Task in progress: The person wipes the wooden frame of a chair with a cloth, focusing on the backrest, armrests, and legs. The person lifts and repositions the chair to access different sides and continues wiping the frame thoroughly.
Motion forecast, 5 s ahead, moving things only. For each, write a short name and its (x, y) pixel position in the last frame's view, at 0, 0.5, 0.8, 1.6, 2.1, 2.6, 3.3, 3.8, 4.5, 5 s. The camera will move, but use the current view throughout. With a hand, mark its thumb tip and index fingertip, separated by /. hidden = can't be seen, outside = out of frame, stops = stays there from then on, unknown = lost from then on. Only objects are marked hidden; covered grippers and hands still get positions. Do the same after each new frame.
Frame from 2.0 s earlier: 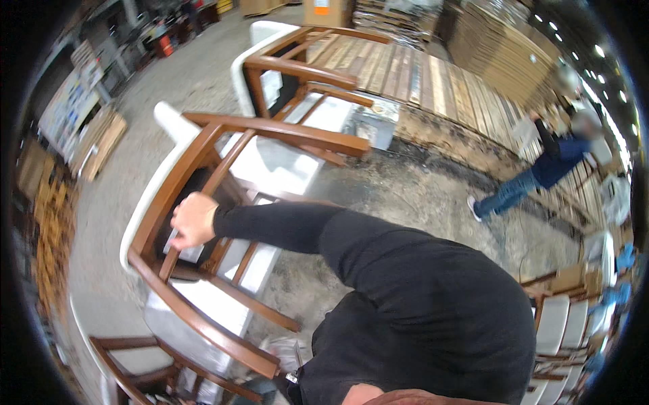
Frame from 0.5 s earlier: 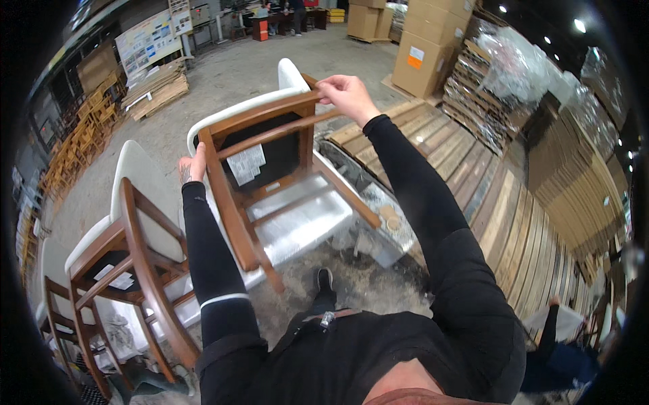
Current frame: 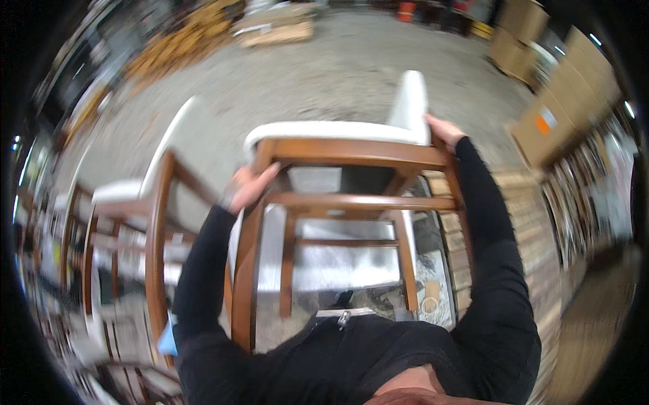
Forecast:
wooden chair with white upholstery: (340, 182) (381, 235) (476, 268) (585, 288) (585, 274) (559, 302) stops
wooden chair with white upholstery: (137, 218) (137, 218) (137, 218) (137, 218) (137, 218) (137, 218) (155, 230) (160, 218) (282, 219) (331, 202)
left hand: (278, 168)/(260, 187) (277, 211)/(299, 227) (459, 235)/(433, 237) (549, 212)/(544, 213) (544, 251)/(538, 245) (325, 325)/(322, 333) (112, 322)/(108, 323) (104, 308)/(101, 301) (192, 327)/(185, 322) (229, 307)/(218, 305)
right hand: (423, 113)/(418, 124) (448, 162)/(443, 170) (542, 231)/(528, 234) (582, 307)/(578, 311) (570, 312)/(570, 314) (392, 344)/(392, 338) (169, 196)/(189, 196) (172, 214)/(184, 205) (381, 170)/(382, 173) (433, 169)/(433, 171)

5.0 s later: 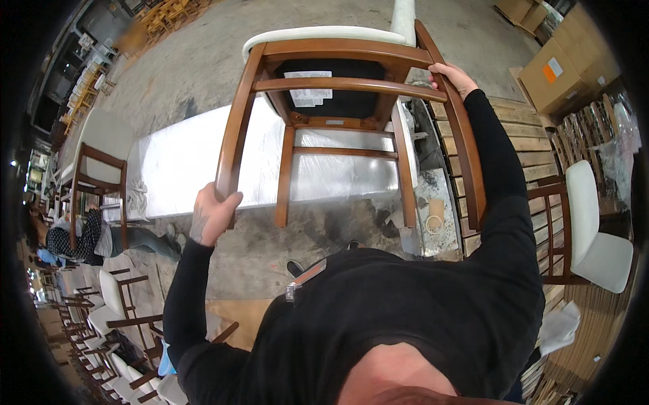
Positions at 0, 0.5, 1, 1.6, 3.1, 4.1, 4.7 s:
wooden chair with white upholstery: (335, 89) (318, 97) (312, 103) (261, 115) (321, 95) stops
light gray cloth: (137, 197) (137, 197) (137, 197) (137, 197) (268, 67) (235, 105) (462, 177)
left hand: (237, 194)/(227, 198) (232, 218)/(224, 216) (233, 264)/(243, 260) (179, 212)/(181, 214) (260, 242)/(220, 203) (220, 235)/(202, 193) (225, 223)/(205, 178)
right hand: (428, 66)/(429, 69) (413, 66)/(415, 71) (364, 67)/(374, 52) (235, 190)/(218, 159) (250, 76)/(249, 61) (254, 97)/(244, 77) (471, 217)/(478, 187)

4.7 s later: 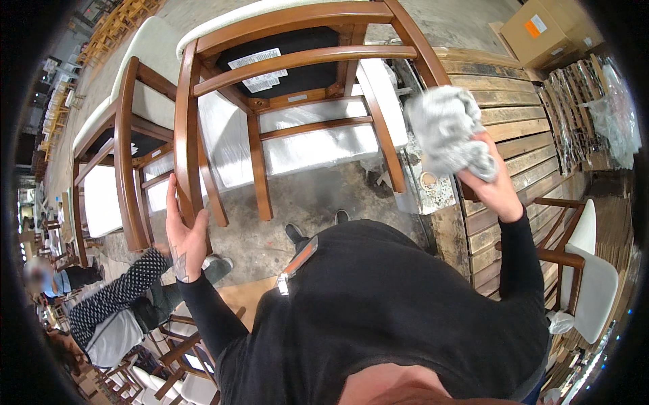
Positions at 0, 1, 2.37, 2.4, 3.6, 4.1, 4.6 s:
light gray cloth: (448, 132) (169, 171) (138, 194) (136, 183) (118, 122) (114, 99) (124, 109)
left hand: (201, 214)/(173, 172) (80, 240)/(79, 242) (93, 240)/(85, 224) (93, 241)/(85, 224) (93, 240)/(85, 224) (93, 237)/(86, 223) (93, 234)/(86, 222)
right hand: (463, 174)/(467, 142) (140, 238)/(122, 207) (137, 186)/(129, 165) (137, 173)/(130, 152) (93, 150)/(86, 151) (77, 118)/(76, 111) (98, 132)/(86, 125)

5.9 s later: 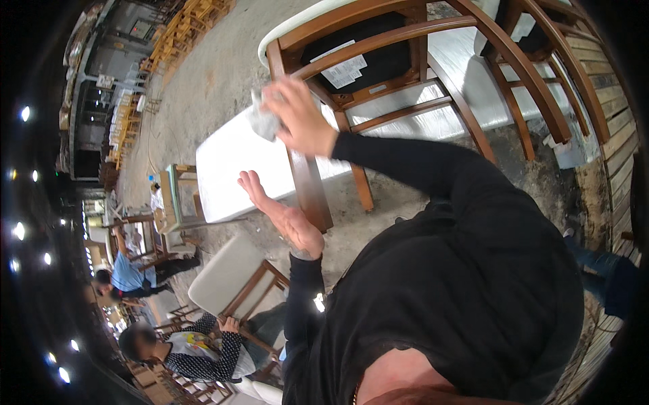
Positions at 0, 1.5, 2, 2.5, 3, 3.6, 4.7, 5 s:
light gray cloth: (264, 116) (426, 25) (318, 68) (436, 17) outside (462, 18) (450, 95) (447, 82)
left hand: (294, 216)/(247, 174) (320, 197)/(317, 165) (317, 191)/(312, 160) (325, 211)/(318, 175) (319, 187)/(285, 165) (317, 183)/(285, 162) (302, 184)/(283, 168) (296, 196)/(269, 177)
right hand: (280, 125)/(264, 108) (430, 10)/(436, 3) (288, 31)/(273, 25) (448, 6)/outside outside outside/(434, 5) (450, 115)/(456, 95) (426, 59)/(434, 45)

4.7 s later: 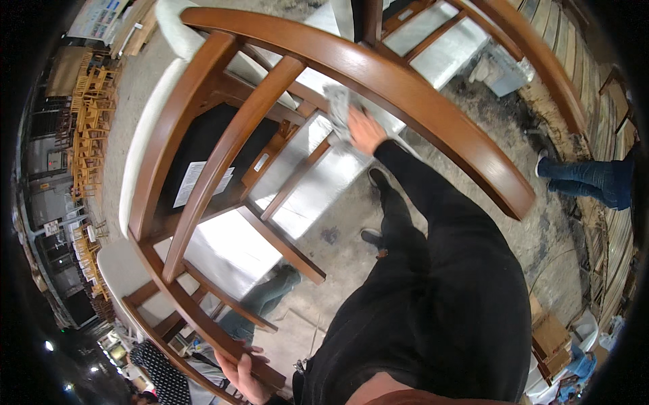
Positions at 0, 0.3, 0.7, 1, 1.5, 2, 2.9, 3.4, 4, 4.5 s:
light gray cloth: (341, 113) (330, 103) (309, 85) (294, 72) (266, 50) (275, 62) (352, 105) (327, 145) (332, 117) (312, 139)
left hand: (241, 355)/(220, 340) (244, 362)/(217, 347) (250, 359)/(229, 346) (249, 361)/(231, 348) (243, 365)/(230, 353) (244, 359)/(233, 346) (249, 352)/(223, 339) stops
right hand: (352, 137)/(348, 110) (293, 87)/(294, 64) (265, 75)/(267, 59) (284, 78)/(284, 68) (252, 67)/(254, 61) (262, 67)/(260, 65) (355, 127)/(359, 117) (306, 164)/(303, 158) (329, 89)/(332, 80) (316, 134)/(312, 123)

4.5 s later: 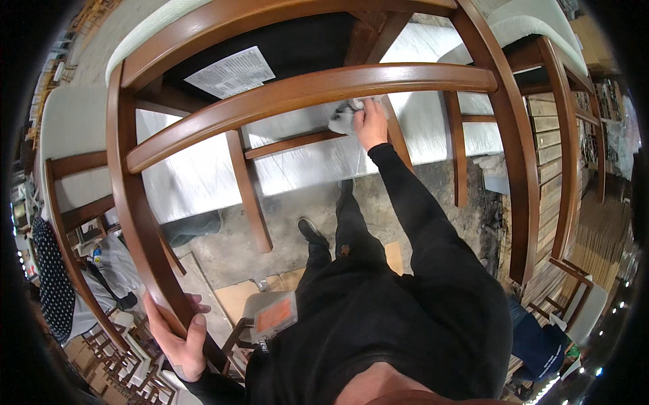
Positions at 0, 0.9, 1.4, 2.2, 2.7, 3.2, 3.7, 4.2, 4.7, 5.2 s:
light gray cloth: (347, 116) (257, 116) (275, 109) (251, 118) (178, 93) (188, 88) (189, 82) (216, 80) (194, 89) (214, 80)
left hand: (195, 316)/(155, 280) (203, 315)/(159, 272) (204, 315)/(163, 271) (199, 315)/(161, 272) (200, 305)/(163, 267) (199, 298)/(165, 261) (199, 302)/(164, 261) (193, 302)/(162, 263) (196, 307)/(163, 266) (203, 307)/(165, 263)
right hand: (354, 116)/(358, 104) (251, 128)/(250, 117) (254, 125)/(260, 107) (248, 128)/(242, 112) (167, 122)/(170, 100) (179, 118)/(181, 101) (178, 89)/(210, 50) (260, 48)/(249, 40) (243, 61)/(233, 49) (274, 46)/(263, 35)

